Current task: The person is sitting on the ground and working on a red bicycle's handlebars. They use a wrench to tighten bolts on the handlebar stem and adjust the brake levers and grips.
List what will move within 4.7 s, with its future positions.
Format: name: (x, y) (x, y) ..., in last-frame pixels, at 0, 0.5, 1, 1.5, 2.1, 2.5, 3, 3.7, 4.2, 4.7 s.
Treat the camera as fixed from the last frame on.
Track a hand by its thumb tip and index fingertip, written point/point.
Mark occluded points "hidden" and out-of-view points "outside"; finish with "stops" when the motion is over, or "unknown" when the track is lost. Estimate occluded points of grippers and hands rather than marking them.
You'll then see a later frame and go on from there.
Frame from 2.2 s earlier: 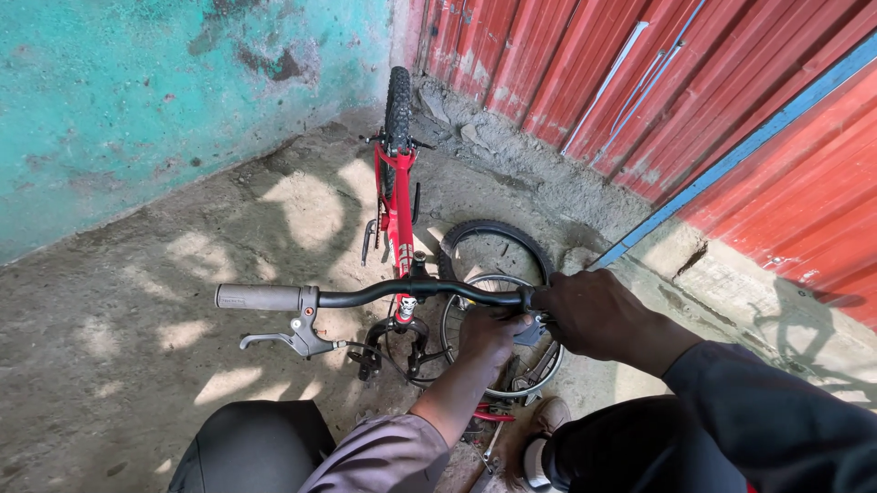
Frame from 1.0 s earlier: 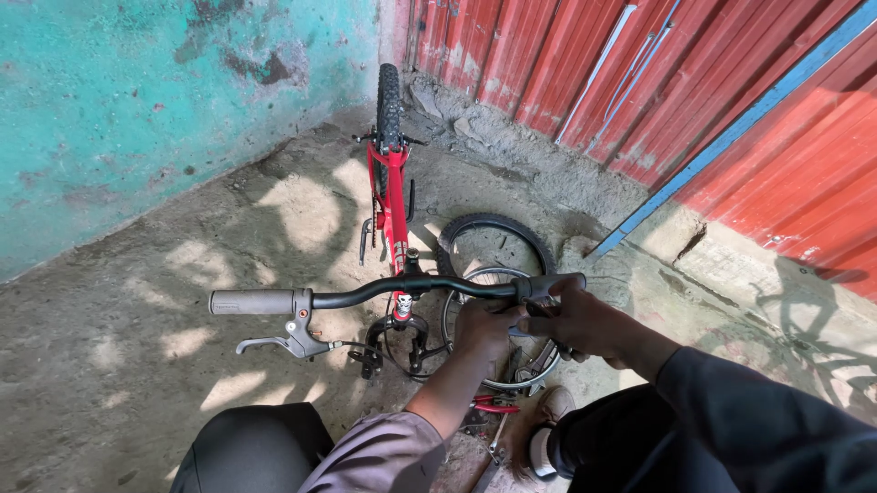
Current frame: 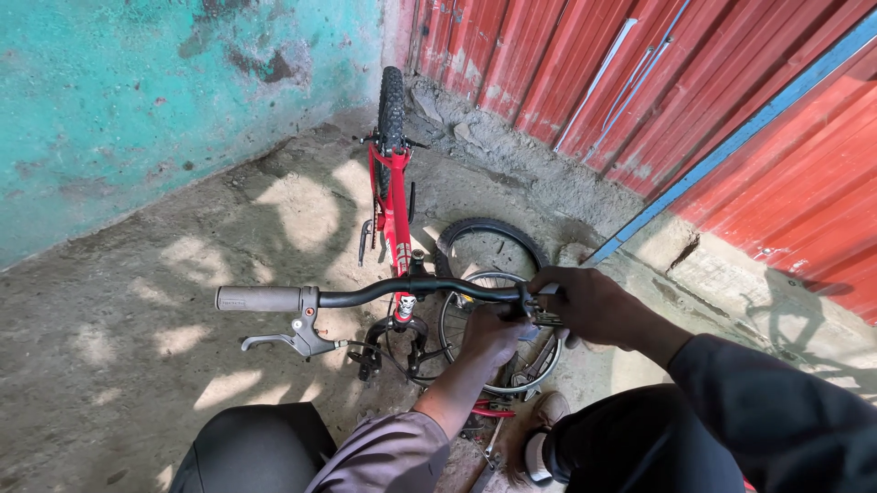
folding hex key multi-tool: (551, 316) (557, 319) (555, 327) (557, 326) (561, 326) (544, 316) (573, 353) (565, 314) (613, 274) (606, 288)
left hand: (533, 327)/(526, 323) (530, 285)/(531, 312) (557, 302)/(535, 324) (535, 327)/(537, 318) (530, 322)/(532, 315) (525, 316)/(525, 314) (530, 313)/(532, 312) (529, 312)/(532, 308) (526, 314)/(515, 307) (533, 311)/(520, 303)
right hand: (541, 300)/(529, 297) (546, 297)/(542, 290) (552, 347)/(544, 300) (551, 322)/(535, 295) (552, 298)/(545, 292) (539, 326)/(544, 310) (535, 333)/(536, 332) (544, 312)/(561, 320) (581, 278)/(591, 272) (580, 285)/(587, 282)

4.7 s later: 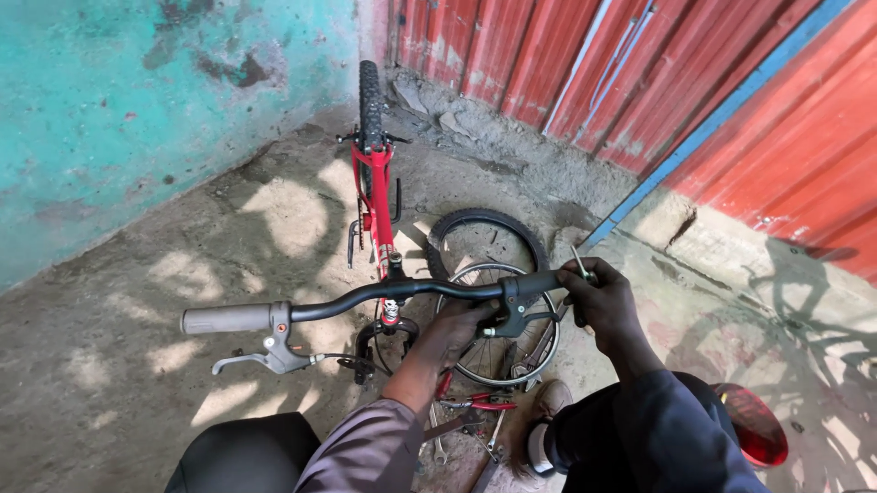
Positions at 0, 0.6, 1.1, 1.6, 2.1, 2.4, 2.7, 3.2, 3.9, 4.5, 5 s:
folding hex key multi-tool: (585, 277) (585, 280) (587, 298) (571, 336) (537, 365) (539, 368) (549, 330) (528, 316) (533, 331) (537, 342) (550, 336)
left hand: (512, 306)/(501, 298) (505, 311)/(499, 302) (511, 314)/(501, 307) (512, 309)/(504, 304) (510, 311)/(502, 303) (507, 314)/(495, 303) (516, 322)/(513, 309) stops
right hand: (558, 276)/(566, 272) (555, 277)/(564, 272) (572, 280)/(580, 275) (552, 322)/(557, 304) (530, 337)/(523, 332) (525, 346)/(519, 344) (532, 329)/(528, 307) (534, 324)/(530, 314) (524, 312)/(523, 303) (502, 306)/(514, 318) (517, 335)/(523, 318)

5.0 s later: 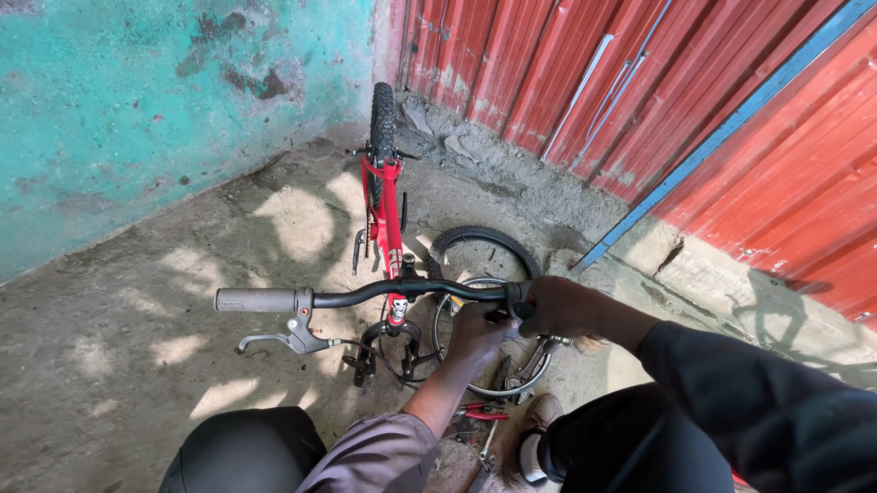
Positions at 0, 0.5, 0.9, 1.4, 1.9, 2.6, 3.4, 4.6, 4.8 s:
folding hex key multi-tool: (551, 336) (536, 309) (541, 315) (533, 304) (539, 307) (546, 312) (537, 298) (516, 296) (520, 289)
left hand: (516, 321)/(514, 313) (519, 319)/(513, 315) (514, 310)/(512, 314) (522, 294)/(515, 318) (516, 319)/(515, 319) (516, 318)/(513, 317) (517, 322)/(513, 320) (512, 325)/(510, 323) (519, 326)/(515, 320)
right hand: (520, 333)/(526, 319) (520, 300)/(524, 294) (514, 282)/(500, 296) (524, 302)/(529, 283) (533, 312)/(527, 301) (530, 282)/(535, 296) (529, 275)/(525, 299) (503, 315)/(525, 296) (513, 302)/(504, 281)

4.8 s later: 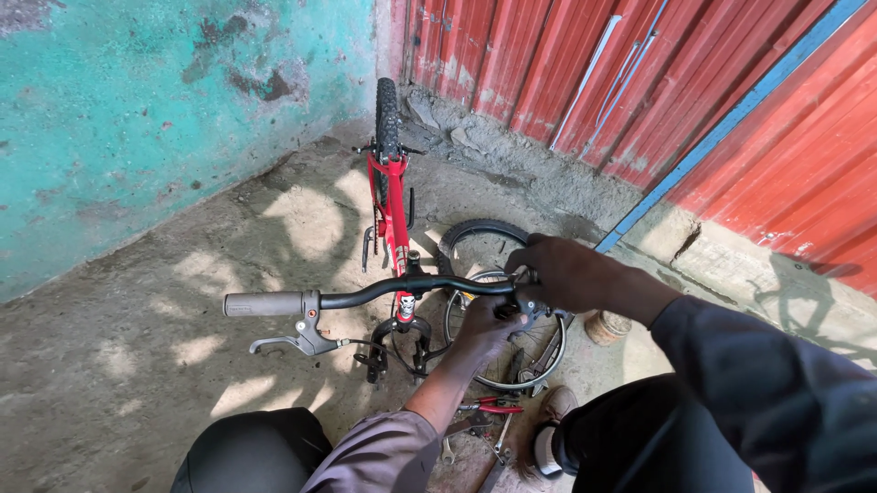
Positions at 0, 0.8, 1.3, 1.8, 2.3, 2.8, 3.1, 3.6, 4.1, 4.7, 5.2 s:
folding hex key multi-tool: (526, 281) (530, 283) (541, 287) (552, 293) (569, 300) (630, 273) (618, 290) (603, 297) (605, 334) (576, 370) (546, 377)
left hand: (528, 317)/(524, 312) (525, 313)/(521, 309) (526, 317)/(523, 308) (527, 318)/(525, 310) (534, 319)/(524, 305) (521, 349)/(497, 324) (519, 388)/(521, 368) (534, 398)/(526, 398) (550, 330)/(561, 325) (547, 328)/(542, 328) (516, 323)/(513, 334)
right hand: (520, 294)/(510, 273) (543, 297)/(514, 279) (550, 306)/(549, 272) (539, 316)/(560, 292) (549, 316)/(559, 282) (627, 252)/(623, 263) (618, 256)/(613, 260) (624, 265)/(609, 271) (611, 298)/(591, 307) (556, 333)/(552, 336) (526, 359)/(516, 338)

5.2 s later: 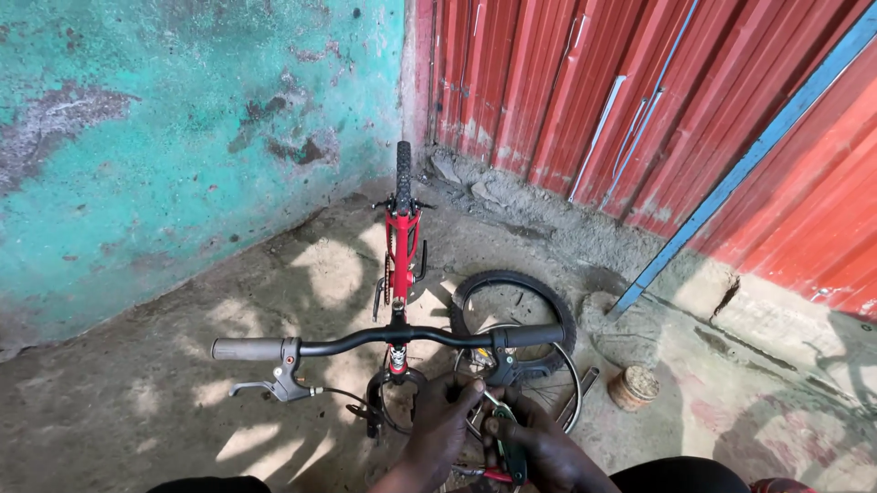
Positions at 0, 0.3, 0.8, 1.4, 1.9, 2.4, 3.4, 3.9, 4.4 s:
folding hex key multi-tool: (510, 441) (523, 414) (524, 373) (511, 372) hidden hidden (519, 394) (477, 383) (488, 383)
dark grey brake lever: (504, 368) (504, 368) (499, 367) (491, 377) (488, 378) (494, 378) (495, 369) hidden hidden
left hand: (481, 380)/(478, 391) (491, 386)/(495, 411) (506, 370)/(505, 360) (507, 369)/(502, 359) (505, 369)/(500, 360) (514, 379)/(508, 364) (516, 371)/(515, 359) (475, 397)/(475, 386) (527, 373)/(527, 362)
right hand: (488, 419)/(484, 396) (512, 385)/(502, 376) (509, 372)/(505, 354) (510, 375)/(508, 364) (508, 361)/(520, 361) (501, 360)/(507, 357) (488, 368)/(495, 379) (475, 347)/(479, 359) (507, 349)/(478, 359)

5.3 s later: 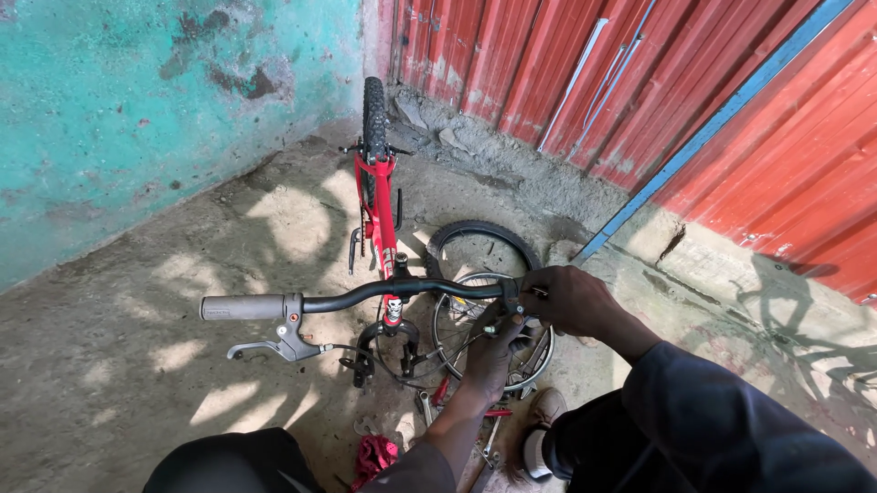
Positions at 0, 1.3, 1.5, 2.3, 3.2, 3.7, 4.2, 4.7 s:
folding hex key multi-tool: (534, 297) (543, 308) (537, 320) (517, 329) (508, 320) (505, 301) (523, 325) (550, 321)
dark grey brake lever: (514, 318) (512, 315) (512, 317) hidden hidden (546, 320) (528, 318) (509, 316)
left hand: (521, 317)/(521, 305) (506, 292)/(512, 292) (504, 296)/(513, 292) (521, 381)/(510, 393) (499, 341)/(495, 331) (485, 342)/(487, 321) (507, 336)/(503, 311) (513, 308)/(507, 296)
right hand: (520, 298)/(525, 296) (512, 321)/(522, 320) (506, 309)/(510, 313) (523, 284)/(506, 302) (532, 294)/(506, 294) (529, 290)/(516, 280) (520, 276)/(509, 287) (522, 294)/(510, 294)

